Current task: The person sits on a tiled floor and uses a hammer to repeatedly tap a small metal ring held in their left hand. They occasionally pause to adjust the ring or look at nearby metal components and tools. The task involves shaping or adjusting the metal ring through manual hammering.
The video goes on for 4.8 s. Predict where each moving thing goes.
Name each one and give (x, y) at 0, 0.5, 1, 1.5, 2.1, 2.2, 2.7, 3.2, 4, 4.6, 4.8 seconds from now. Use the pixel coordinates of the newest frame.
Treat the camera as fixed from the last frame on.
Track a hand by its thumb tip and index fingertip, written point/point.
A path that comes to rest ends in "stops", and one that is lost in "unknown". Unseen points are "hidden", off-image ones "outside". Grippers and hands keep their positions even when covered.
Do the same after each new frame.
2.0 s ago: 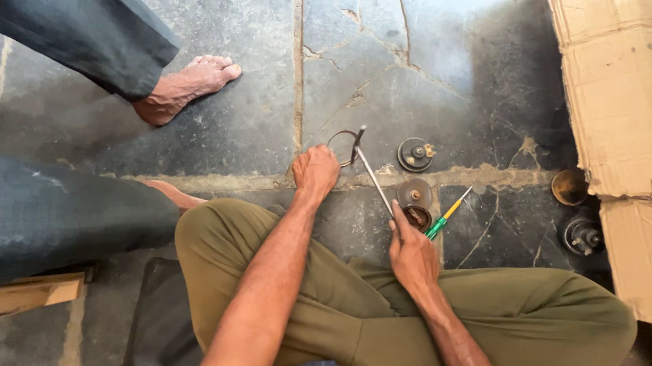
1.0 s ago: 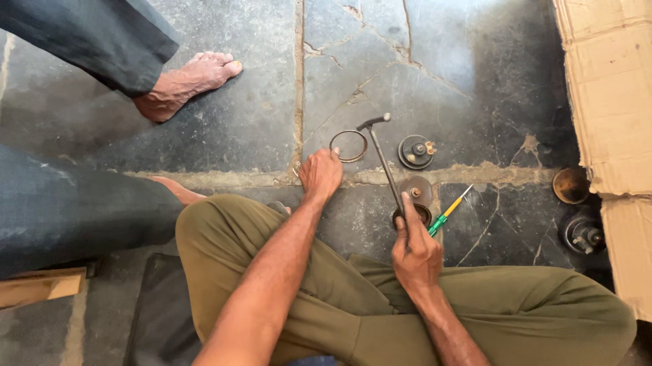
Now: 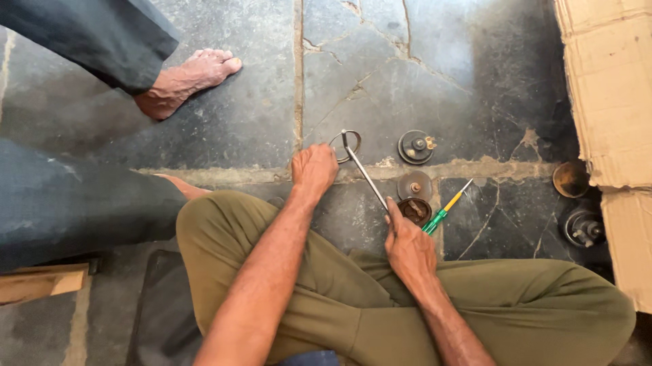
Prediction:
steel T-handle wrench: (368, 179) (371, 175) (378, 175) (378, 173) (368, 183) (364, 180) (365, 184) (465, 167) (405, 170) (370, 184) (382, 169)
left hand: (332, 150)/(325, 160) (330, 145)/(325, 154) (328, 148)/(324, 156) (329, 148)/(324, 158) (330, 148)/(324, 159) (330, 146)/(324, 157) (330, 149)/(324, 158) (332, 150)/(323, 156) (332, 143)/(321, 141) stops
right hand: (389, 221)/(388, 200) (390, 217)/(389, 195) (394, 218)/(395, 190) (392, 220)/(397, 194) (383, 226)/(385, 197) (382, 223)/(383, 198) (382, 226)/(384, 204) (424, 226)/(424, 183) (413, 224)/(421, 197) (384, 224)/(387, 201) (393, 217)/(398, 191)

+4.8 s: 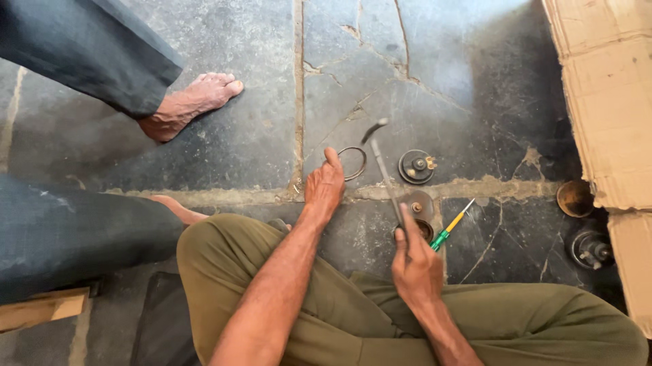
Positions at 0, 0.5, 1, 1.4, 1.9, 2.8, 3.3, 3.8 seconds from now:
thin metal ring: (349, 164) (348, 164) (348, 162) (346, 162) (347, 161) (347, 162) (339, 165) (247, 133)
steel T-handle wrench: (388, 185) (385, 183) (381, 187) (381, 189) (390, 181) (383, 183) (393, 196) (421, 204)
left hand: (333, 165)/(328, 159) (331, 167)/(325, 160) (330, 167)/(323, 157) (330, 168)/(323, 157) (330, 168)/(326, 155) (330, 167)/(327, 153) (328, 165)/(323, 161) (260, 145)/(267, 146)
right hand: (399, 233)/(404, 207) (396, 238)/(404, 211) (392, 235)/(397, 209) (392, 235)/(396, 210) (399, 233)/(404, 208) (395, 240)/(400, 212) (401, 239)/(407, 224) (416, 232)/(422, 222)

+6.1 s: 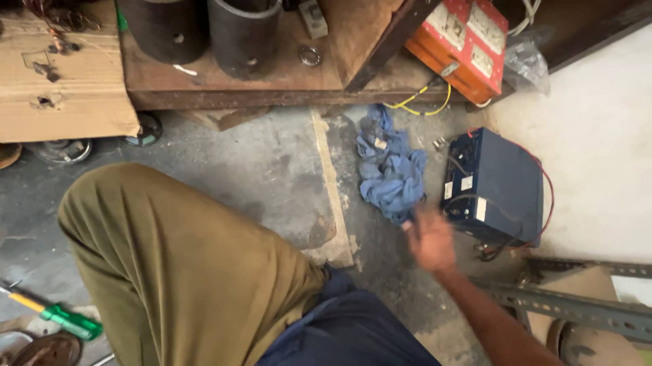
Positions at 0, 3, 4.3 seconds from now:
steel T-handle wrench: (102, 360) (102, 360) outside

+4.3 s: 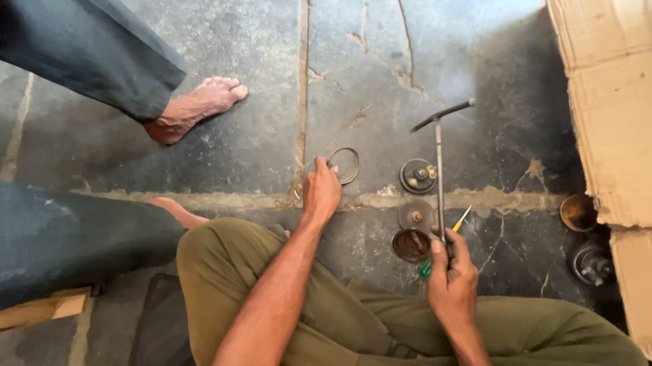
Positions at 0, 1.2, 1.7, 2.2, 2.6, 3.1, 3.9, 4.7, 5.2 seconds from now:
steel T-handle wrench: (440, 185) (372, 196) (366, 204) (368, 206) (371, 203) (373, 202) (367, 205) (370, 201) (379, 200)
right hand: (435, 245)/(437, 233) (388, 253)/(393, 225) (388, 255)/(390, 224) (389, 257)/(390, 226) (394, 250)/(395, 221) (393, 251)/(394, 224) (393, 252)/(394, 223) (394, 249)/(395, 220) (400, 250)/(402, 224)

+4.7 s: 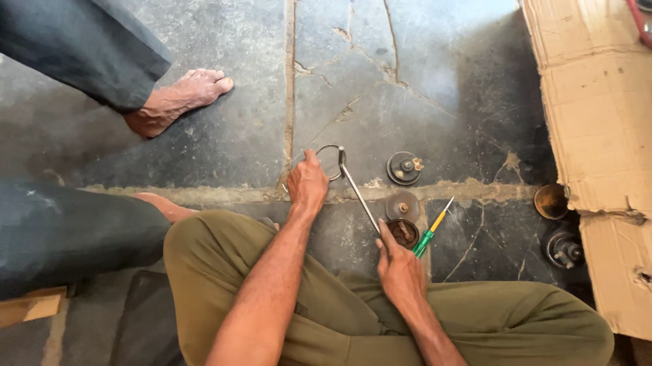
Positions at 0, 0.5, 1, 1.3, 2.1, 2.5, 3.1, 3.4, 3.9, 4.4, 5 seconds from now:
thin metal ring: (329, 163) (337, 166) (335, 165) (334, 164) (335, 168) (333, 169) (334, 166) (335, 165) (331, 165) (343, 167) (347, 171)
steel T-handle wrench: (361, 197) (370, 196) (382, 186) (362, 198) (370, 201) (367, 199) (371, 195) (364, 201) (363, 199) (452, 174) (460, 177)
left hand: (318, 162)/(312, 158) (324, 169)/(319, 162) (321, 167)/(320, 162) (323, 166)/(321, 161) (322, 167)/(320, 156) (323, 168)/(321, 158) (322, 169)/(320, 155) (322, 167)/(321, 154) (319, 160)/(317, 161) (328, 162)/(323, 160) (351, 192)/(341, 154)
right hand: (383, 245)/(384, 217) (390, 245)/(391, 220) (394, 244)/(398, 218) (384, 247)/(384, 221) (390, 248)/(391, 220) (392, 248)/(392, 218) (390, 246)/(392, 221) (386, 248)/(387, 226) (383, 241)/(386, 224) (438, 225)/(424, 226) (449, 221)/(430, 223)

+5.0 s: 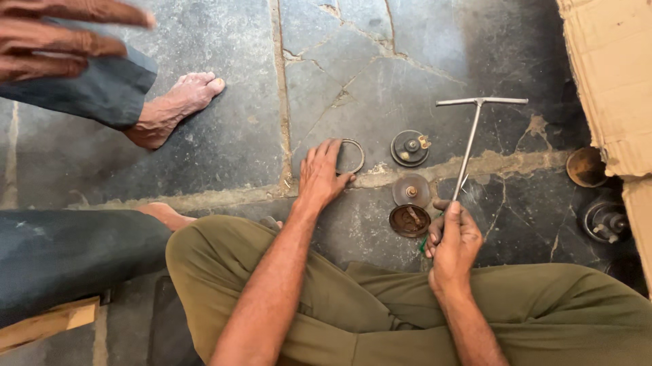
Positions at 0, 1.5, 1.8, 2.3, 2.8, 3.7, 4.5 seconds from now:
thin metal ring: (346, 157) (355, 170) (355, 176) (342, 161) (344, 167) stops
steel T-handle wrench: (467, 155) (471, 146) (434, 156) (401, 181) (403, 177) (390, 182) (391, 182)
left hand: (353, 179)/(339, 139) (348, 160)/(345, 150) (347, 164)/(347, 156) (333, 156)/(339, 144) (333, 158)/(330, 152) (335, 159)/(341, 147) (333, 160)/(338, 151)
right hand: (455, 205)/(435, 209) (455, 212)/(448, 194) (447, 214)/(446, 196) (419, 227)/(421, 200) (416, 225)/(416, 205) (409, 230)/(408, 200) (410, 229)/(408, 201)

